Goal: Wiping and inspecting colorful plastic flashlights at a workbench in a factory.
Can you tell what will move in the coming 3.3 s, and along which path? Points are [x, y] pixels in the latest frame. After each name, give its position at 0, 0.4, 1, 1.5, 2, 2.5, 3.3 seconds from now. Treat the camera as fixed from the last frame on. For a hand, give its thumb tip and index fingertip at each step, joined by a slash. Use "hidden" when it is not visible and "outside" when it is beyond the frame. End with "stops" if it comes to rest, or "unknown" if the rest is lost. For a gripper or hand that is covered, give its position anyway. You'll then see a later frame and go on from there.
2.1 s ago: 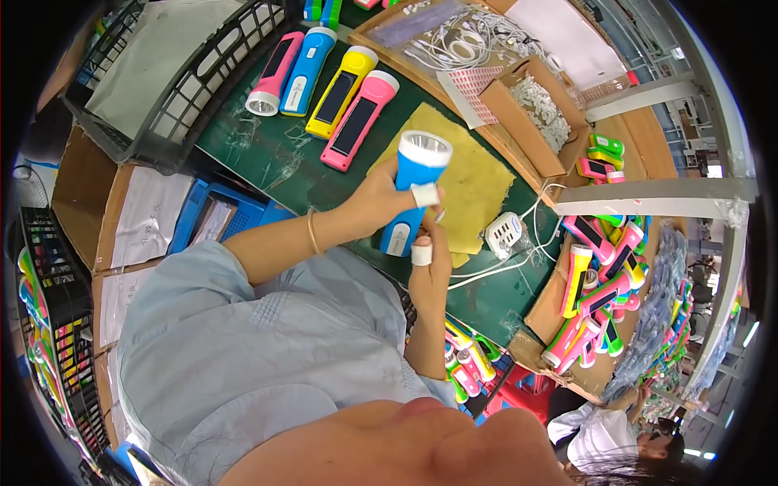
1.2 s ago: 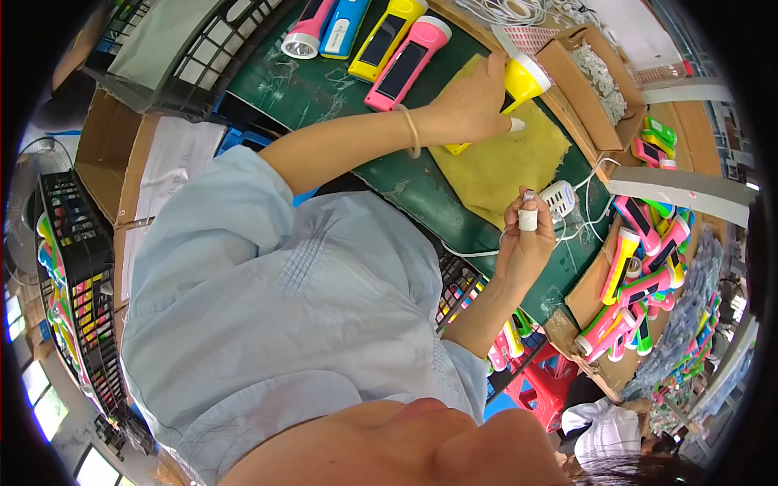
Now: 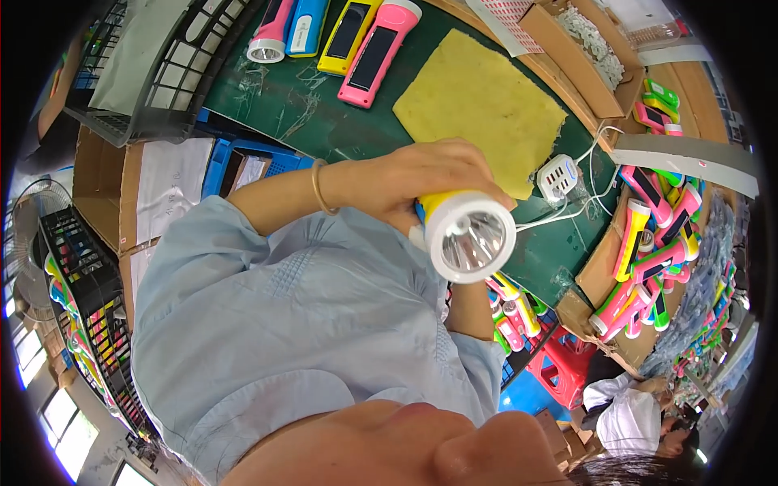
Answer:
blue and yellow flashlight: [452, 222] [455, 215] [446, 136] [451, 149] [457, 138] [467, 137] [448, 93]
white USB charging cable: [525, 226] [522, 226] [479, 240] [474, 241] [468, 243] [474, 242] [511, 232]
left hand: [441, 254]/[493, 203] [448, 243]/[490, 188] [475, 154]/[465, 94] [464, 182]/[469, 102] [471, 171]/[468, 96] [480, 164]/[478, 98] [458, 109]/[479, 65]
right hand: [429, 197]/[458, 169] [434, 197]/[452, 185] [504, 193]/[484, 205] [485, 166]/[483, 185] [485, 166]/[486, 185] [497, 152]/[489, 164] [432, 153]/[477, 135]

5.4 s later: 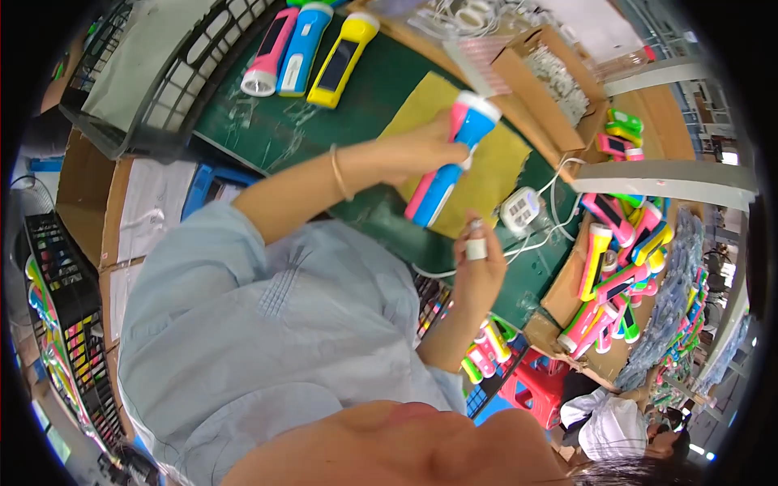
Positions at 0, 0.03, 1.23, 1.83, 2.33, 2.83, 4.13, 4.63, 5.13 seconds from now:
pink and blue flashlight: [450, 160] [450, 155] [424, 161] [432, 216] [429, 218] [410, 231] [425, 178] [424, 146] [540, 178]
white USB charging cable: [452, 272] [455, 271] [469, 265] [451, 272] [452, 270] [453, 268] [444, 270] [474, 257] [474, 257]
left hand: [473, 157]/[469, 130] [475, 164]/[468, 126] [432, 107]/[461, 130] [427, 245]/[454, 180] [437, 244]/[454, 188] [423, 253]/[441, 212] [440, 209]/[436, 140] [424, 145]/[456, 110] [432, 132]/[428, 83]
right hand: [476, 228]/[471, 213] [483, 229]/[477, 214] [394, 262]/[393, 251] [480, 230]/[485, 205] [465, 185]/[476, 175] [450, 192]/[454, 188] [453, 193]/[462, 210] [507, 213]/[512, 186] [502, 199]/[521, 215]

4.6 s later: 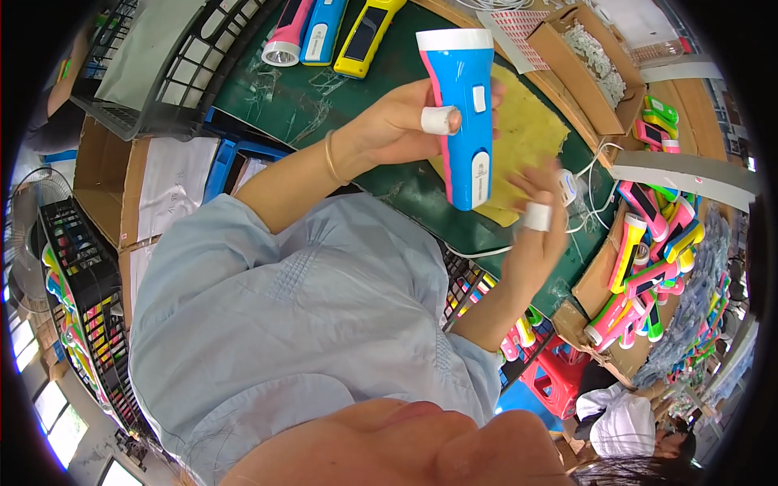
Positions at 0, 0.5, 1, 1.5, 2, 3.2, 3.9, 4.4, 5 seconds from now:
pink and blue flashlight: [463, 119] [581, 162] [473, 140] [629, 213] hidden hidden hidden hidden hidden
blue and yellow flashlight: [367, 34] [367, 34] [367, 34] [367, 34] [454, 75] [476, 127] [468, 123] [454, 129] [447, 208]
white USB charging cable: [489, 253] [489, 253] [489, 253] [489, 253] [489, 253] [470, 255] [474, 253] [502, 246] [524, 239]
left hand: [464, 117]/[495, 82] [470, 104]/[465, 53] [435, 48]/[494, 108] [433, 69]/[421, 25] [413, 78]/[451, 96] [504, 110]/[501, 107] [497, 97]/[503, 112] [466, 84]/[491, 96] [439, 229]/[478, 175]
right hand: [548, 196]/[553, 168] [542, 181]/[560, 199] [475, 160]/[470, 145] [639, 226]/[626, 206] [676, 218]/[677, 196] [501, 201]/[495, 182] [491, 163]/[495, 157] [426, 231]/[415, 227] [475, 202]/[478, 185]

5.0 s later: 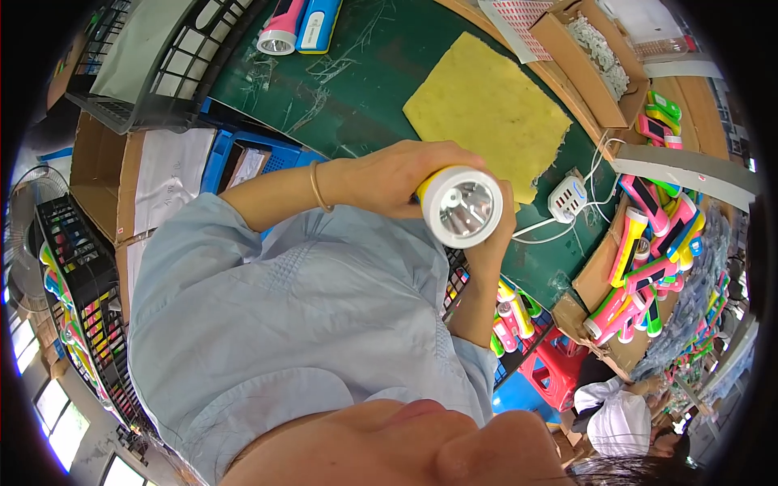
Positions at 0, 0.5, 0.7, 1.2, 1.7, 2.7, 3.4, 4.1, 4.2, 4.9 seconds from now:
blue and yellow flashlight: [447, 198] [464, 149] [457, 142] [465, 129] [567, 159] [602, 305] stops
blue and yellow flashlight: [320, 22] [320, 22] [320, 22] [320, 22] [320, 22] [463, 167] [486, 137] [480, 94] [484, 113] [456, 137]
white USB charging cable: [525, 231] [480, 244] [475, 245] [466, 247] [495, 240] [520, 237] [520, 235] [484, 245] [480, 246] [504, 240]
left hand: [439, 219]/[479, 165] [474, 179]/[467, 81] [469, 182]/[473, 110] [475, 164]/[469, 99] [478, 108]/[473, 43] [465, 174]/[473, 133] [520, 109]/[518, 119] [518, 79]/[503, 69] [511, 80]/[512, 92] [470, 92]/[492, 115]
right hand: [475, 193]/[479, 175] [509, 188]/[500, 200] [488, 164]/[489, 179] [478, 155]/[483, 166] [581, 209]/[568, 198] [445, 169]/[461, 148] [504, 181]/[501, 159] [510, 168]/[509, 160] [500, 164]/[502, 158] [416, 231]/[416, 220]

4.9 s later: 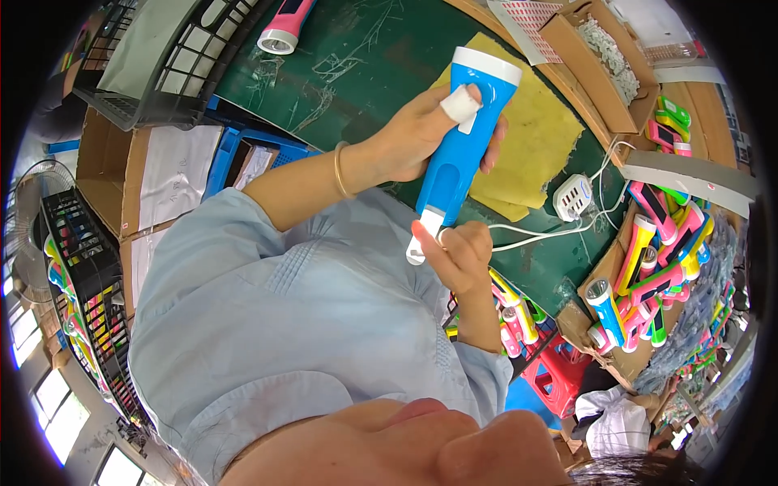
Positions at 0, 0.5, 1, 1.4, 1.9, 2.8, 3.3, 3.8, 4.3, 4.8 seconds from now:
blue and yellow flashlight: [463, 140] [467, 183] [472, 161] [470, 147] [462, 123] [449, 227] [488, 136] [663, 243] [698, 259] [698, 259]
pink and blue flashlight: [287, 23] [287, 23] [287, 23] [287, 23] [287, 23] [287, 23] [287, 23] [287, 23] [329, 4] [565, 333]
white USB charging cable: [511, 245] [531, 242] [489, 250] [473, 251] [493, 249] [500, 250] [547, 240] [544, 249] stops
left hand: [478, 93]/[500, 117] [463, 211]/[494, 147] [484, 184]/[491, 108] [480, 174]/[480, 112] [487, 145]/[468, 89] [473, 254]/[477, 232] [489, 122]/[517, 94] [396, 30]/outside [276, 16]/[270, 7] [455, 116]/[483, 74]
right hand: [421, 233]/[421, 223] [488, 199]/[494, 180] [516, 194]/[506, 209] [494, 171]/[499, 189] [538, 198]/[534, 183] [503, 169]/[496, 164] [465, 177]/[515, 175] [636, 246]/[627, 246] [673, 242]/[676, 231] [493, 229]/[515, 188]

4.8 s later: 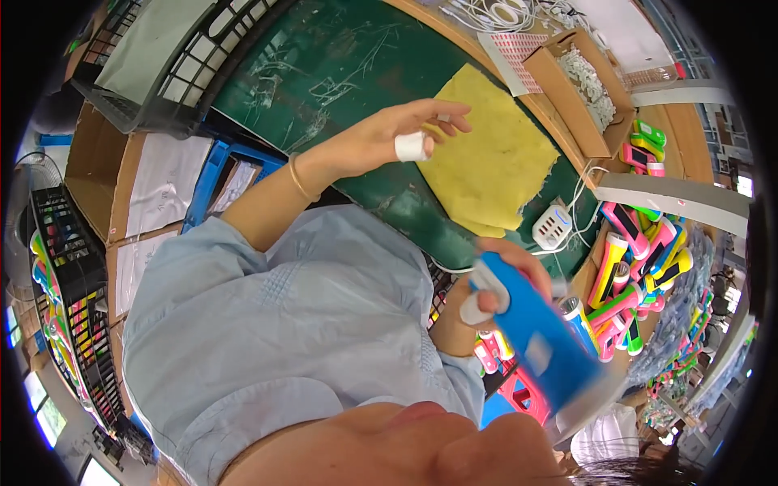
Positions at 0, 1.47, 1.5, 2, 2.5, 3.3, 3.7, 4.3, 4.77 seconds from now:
pink and blue flashlight: [541, 340] [480, 123] [479, 130] [473, 149] [449, 241] [450, 185] [452, 173] [451, 165] [433, 227]
white USB charging cable: [459, 271] [469, 270] [469, 270] [513, 259] [510, 259] [465, 269] [450, 272] [524, 255] [477, 268]
left hand: [444, 147]/[469, 107] [506, 113]/[494, 101] [507, 111]/[505, 120] [481, 140]/[502, 131] [441, 263]/[480, 220] [466, 213]/[468, 128] [458, 205]/[460, 141] [463, 181]/[460, 126] [453, 256]/[456, 236]
right hand: [474, 249]/[494, 212] [498, 202]/[500, 196] [495, 200]/[500, 195] [436, 236]/[446, 212] [417, 228]/[442, 206] [487, 212]/[480, 230] [472, 195]/[475, 211] [477, 206]/[471, 201] [488, 177]/[484, 171]

